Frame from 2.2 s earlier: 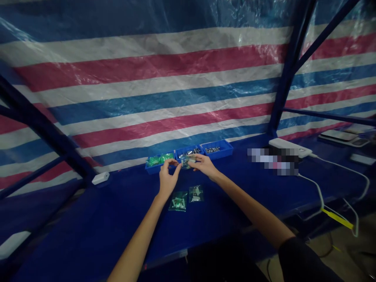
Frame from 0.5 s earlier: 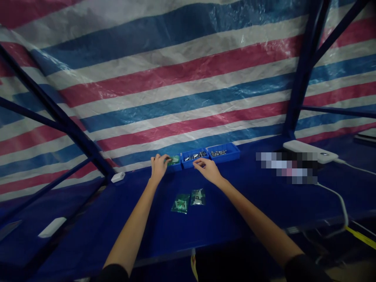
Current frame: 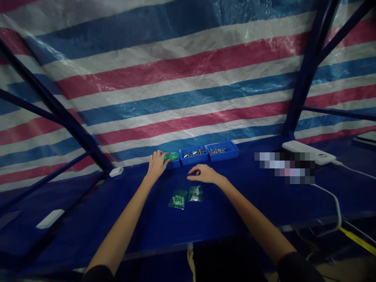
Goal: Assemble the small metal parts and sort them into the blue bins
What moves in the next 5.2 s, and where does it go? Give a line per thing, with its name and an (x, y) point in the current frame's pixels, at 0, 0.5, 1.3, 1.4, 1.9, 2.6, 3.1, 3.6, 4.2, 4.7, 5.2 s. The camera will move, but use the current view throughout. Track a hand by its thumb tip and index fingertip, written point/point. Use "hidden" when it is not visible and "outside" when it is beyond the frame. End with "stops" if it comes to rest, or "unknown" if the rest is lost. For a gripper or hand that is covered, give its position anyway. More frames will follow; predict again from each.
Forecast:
small green plastic bag of parts: (196, 193) (194, 183) (183, 173) (183, 173) (180, 173) (157, 160) hidden hidden hidden hidden hidden
small green plastic bag of parts: (178, 200) (178, 200) (178, 200) (178, 200) (178, 200) (178, 200) (189, 188) (182, 172) (171, 179) (142, 163) (157, 158)
left hand: (170, 159)/(169, 157) (189, 193)/(183, 191) (183, 172)/(182, 172) (182, 172)/(181, 172) (181, 175)/(180, 171) (155, 162)/(157, 161) (163, 162)/(163, 159) (185, 174)/(183, 179) (182, 179)/(180, 180) (150, 161)/(149, 159) (161, 161)/(163, 163)
right hand: (189, 179)/(189, 175) (196, 192)/(194, 181) (185, 169)/(185, 166) (185, 173)/(184, 166) (185, 172)/(182, 170) (184, 171)/(182, 170) (194, 198)/(191, 180) (189, 176)/(189, 169) (189, 173)/(185, 173) (185, 171)/(185, 167) (181, 173)/(180, 170)

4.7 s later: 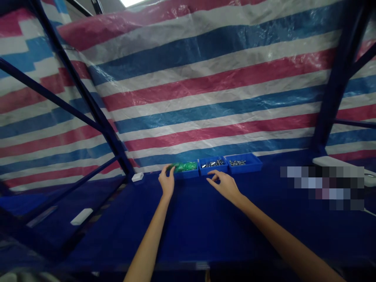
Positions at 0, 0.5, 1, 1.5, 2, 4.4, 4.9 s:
small green plastic bag of parts: (174, 168) (182, 166) hidden hidden hidden hidden hidden
left hand: (174, 167)/(172, 165) (182, 168)/(183, 170) (194, 179)/(194, 173) (210, 194)/(211, 192) (217, 194)/(217, 192) unknown
right hand: (209, 179)/(208, 175) (205, 181)/(204, 179) (205, 190)/(203, 187) (218, 182)/(216, 181) (242, 179)/(239, 178) (250, 220)/(254, 212) (238, 183)/(238, 183)

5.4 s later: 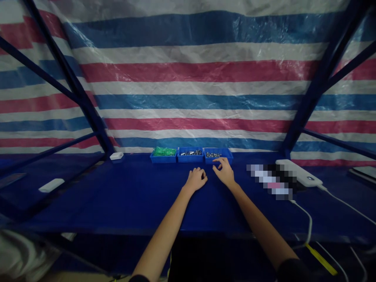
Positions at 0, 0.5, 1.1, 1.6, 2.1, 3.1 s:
right hand: (215, 167)/(213, 162) (215, 169)/(214, 160) (184, 237)/(206, 196) unknown

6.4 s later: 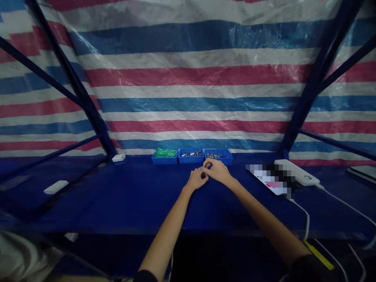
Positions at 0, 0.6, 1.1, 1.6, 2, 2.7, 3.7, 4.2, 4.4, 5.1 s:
blue plastic bin: (218, 156) (219, 165) (222, 170) (221, 171) (220, 171) (220, 170) (220, 169) (217, 169) stops
pile of small metal parts: (214, 156) (216, 163) (222, 170) (218, 171) stops
left hand: (207, 178)/(207, 177) (205, 165)/(206, 162) (217, 171)/(220, 172) (212, 171)/(213, 163) (212, 171)/(213, 163) unknown
right hand: (203, 170)/(204, 169) (219, 162)/(218, 164) (230, 165)/(230, 165) (230, 161)/(229, 166) (231, 160)/(228, 164) (231, 160)/(228, 164) (226, 161)/(228, 166) (220, 165)/(219, 165) (220, 165)/(219, 165) (221, 163)/(220, 160)

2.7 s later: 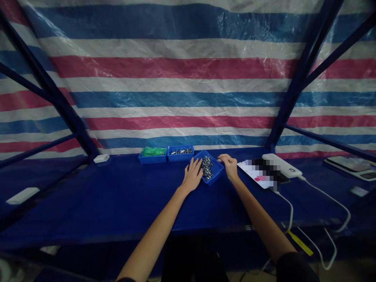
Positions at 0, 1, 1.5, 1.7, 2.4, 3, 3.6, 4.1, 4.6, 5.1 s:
blue plastic bin: (209, 168) (209, 167) (206, 167) (207, 168) (206, 165) (203, 162) (199, 163) (199, 161) (202, 161) (207, 158)
pile of small metal parts: (206, 168) (207, 167) (205, 168) (205, 169) (205, 169) (201, 171) (200, 174) (200, 175) (204, 181) (204, 182)
right hand: (221, 157)/(218, 161) (215, 158)/(217, 163) (209, 163)/(208, 162) (209, 163)/(208, 162) (210, 160)/(209, 158) (205, 171)/(204, 159) (202, 177)/(203, 156) (205, 173)/(203, 161) (206, 171)/(206, 160) (212, 166)/(212, 155)

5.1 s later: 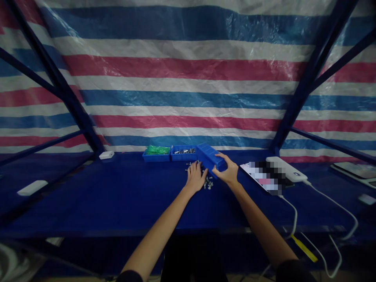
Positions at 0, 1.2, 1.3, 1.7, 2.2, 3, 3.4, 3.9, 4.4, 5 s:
blue plastic bin: (210, 158) (221, 161) (221, 160) (219, 160) (218, 160) (215, 158) (215, 159) (218, 153) (217, 152) (214, 157)
left hand: (206, 169)/(202, 162) (198, 168)/(196, 164) (200, 169)/(197, 163) (204, 169)/(201, 163) (201, 168)/(195, 163) (212, 172)/(204, 164) (204, 166)/(199, 162) (211, 170)/(209, 164) (208, 170)/(207, 166) (206, 168)/(206, 167)
right hand: (215, 166)/(216, 155) (226, 159)/(230, 154) (226, 160)/(230, 154) (226, 160)/(229, 154) (223, 160)/(227, 154) (220, 165)/(226, 157) (223, 165)/(227, 158) (226, 156)/(234, 153) (225, 156)/(231, 152) (219, 165)/(225, 156)

